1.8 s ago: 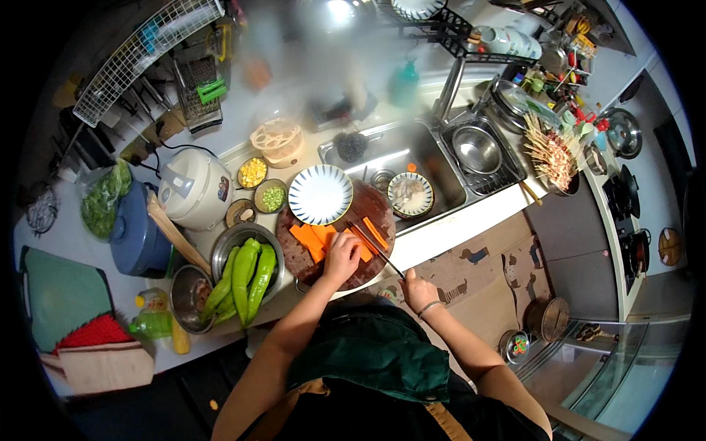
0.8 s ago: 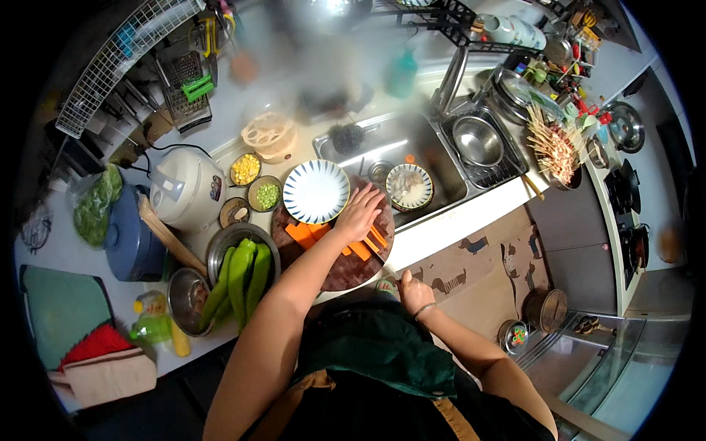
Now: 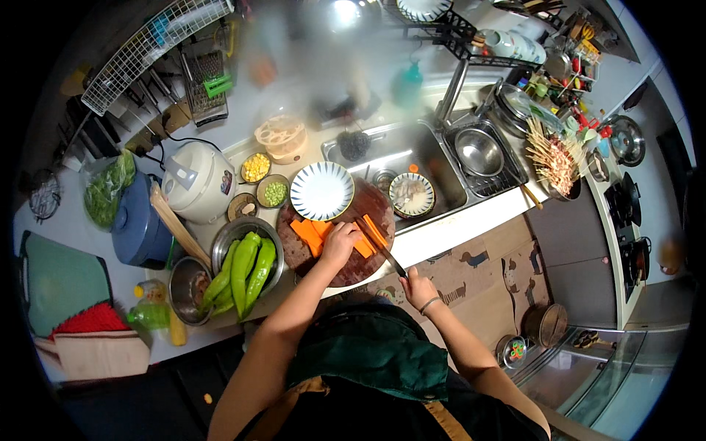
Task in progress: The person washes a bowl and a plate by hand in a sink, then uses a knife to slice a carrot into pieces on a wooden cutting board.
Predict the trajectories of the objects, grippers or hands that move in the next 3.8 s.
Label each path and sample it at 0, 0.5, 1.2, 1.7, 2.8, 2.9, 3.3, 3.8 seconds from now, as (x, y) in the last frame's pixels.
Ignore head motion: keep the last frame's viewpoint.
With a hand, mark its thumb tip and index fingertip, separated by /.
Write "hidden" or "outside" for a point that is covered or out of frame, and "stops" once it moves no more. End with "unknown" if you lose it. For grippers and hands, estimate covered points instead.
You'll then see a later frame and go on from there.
left hand: (358, 239)/(359, 235) (363, 236)/(360, 228) (357, 249)/(354, 230) (361, 245)/(357, 229) (387, 200)/(383, 182) (390, 206)/(387, 186) (390, 216)/(394, 195) (383, 215)/(381, 195)

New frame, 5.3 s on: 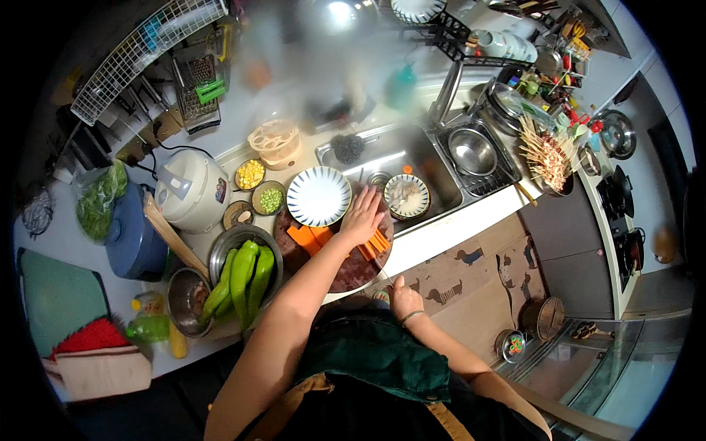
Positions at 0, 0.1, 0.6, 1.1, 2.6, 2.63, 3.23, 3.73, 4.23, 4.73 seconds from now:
left hand: (381, 211)/(376, 192) (381, 214)/(378, 195) (380, 217)/(381, 198) (362, 253)/(357, 236) (367, 263)/(359, 245) (367, 263)/(359, 245) (371, 257)/(362, 238) (362, 247)/(359, 234) (377, 209)/(378, 194) (377, 211)/(380, 195)
right hand: (388, 287)/(399, 287) (388, 288)/(399, 288) (385, 292)/(398, 293) (387, 289)/(399, 288) (398, 284)/(410, 282) (398, 283)/(409, 282) (398, 277)/(409, 276) (392, 283)/(404, 283) stops

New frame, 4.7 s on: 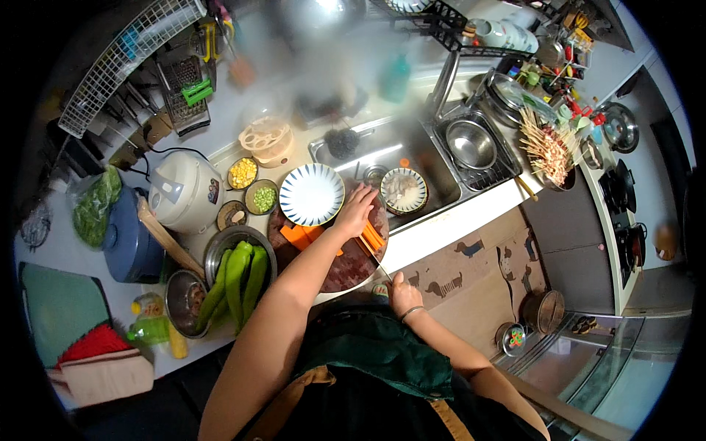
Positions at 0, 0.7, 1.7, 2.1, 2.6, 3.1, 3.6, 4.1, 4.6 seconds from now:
kitchen knife: (374, 258) (377, 247) (374, 253) (376, 258) (377, 262) (374, 255) (378, 258) (377, 256) (393, 246)
left hand: (371, 207)/(375, 190) (358, 247)/(355, 235) (351, 241)/(351, 234) (375, 205)/(371, 184) (374, 209)/(376, 191) (355, 245)/(356, 240) (354, 245)/(355, 240) (354, 245)/(354, 240) (359, 240)/(357, 235)
right hand: (386, 284)/(398, 284) (394, 275)/(406, 273) (389, 283)/(401, 282) (387, 284)/(400, 284) (387, 286)/(400, 286) (388, 282)/(400, 282) (392, 291)/(406, 290) (392, 287)/(403, 287) (402, 280)/(414, 281)

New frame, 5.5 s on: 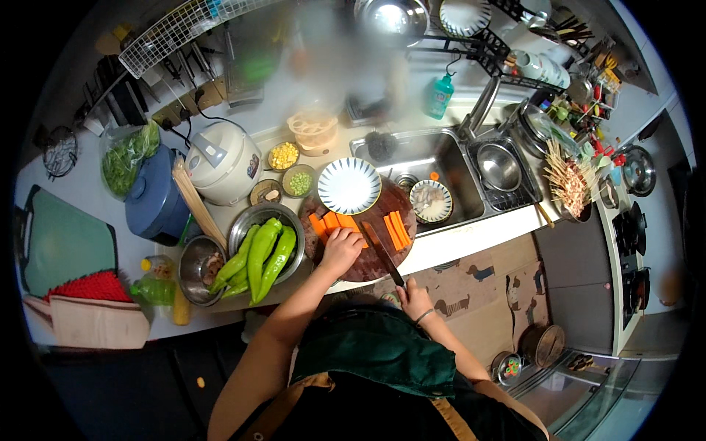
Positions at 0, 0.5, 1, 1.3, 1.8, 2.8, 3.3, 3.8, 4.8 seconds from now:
kitchen knife: (383, 255) (392, 258) (392, 256) (393, 257) (400, 253) (408, 251) (408, 252) (401, 251) (402, 251)
carrot slab: (350, 226) (351, 230) (351, 230) (351, 230) (351, 230) (386, 241) stops
left hand: (359, 248)/(363, 240) (330, 237)/(331, 229) (334, 241)/(333, 233) (352, 246)/(346, 224) (333, 253)/(330, 235) (392, 237)/(380, 231) (383, 252)/(387, 238) (382, 248)/(379, 233) (386, 251)/(381, 228)
right hand: (398, 288)/(408, 288) (404, 292)/(413, 293) (406, 290)/(416, 293) (406, 291)/(416, 293) (410, 287)/(420, 289) (414, 279)/(423, 282) (415, 282)/(424, 285) (412, 283)/(422, 284) (409, 282)/(419, 285)

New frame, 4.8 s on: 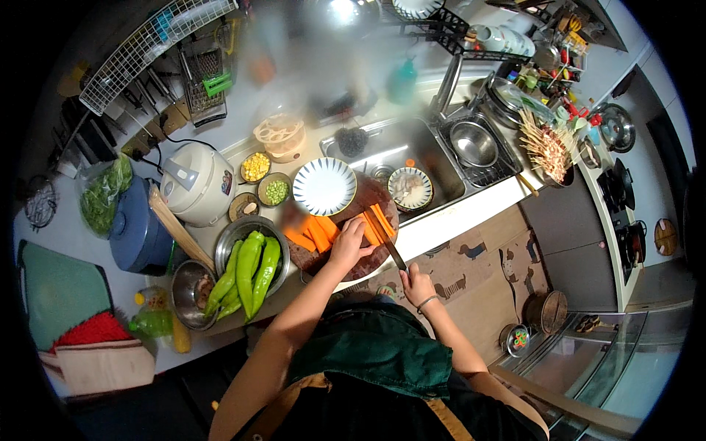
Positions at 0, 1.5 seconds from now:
kitchen knife: (388, 243) (380, 256)
left hand: (372, 246)/(364, 224) (392, 204)/(391, 187)
right hand: (401, 273)/(411, 274) (390, 283)/(401, 284)

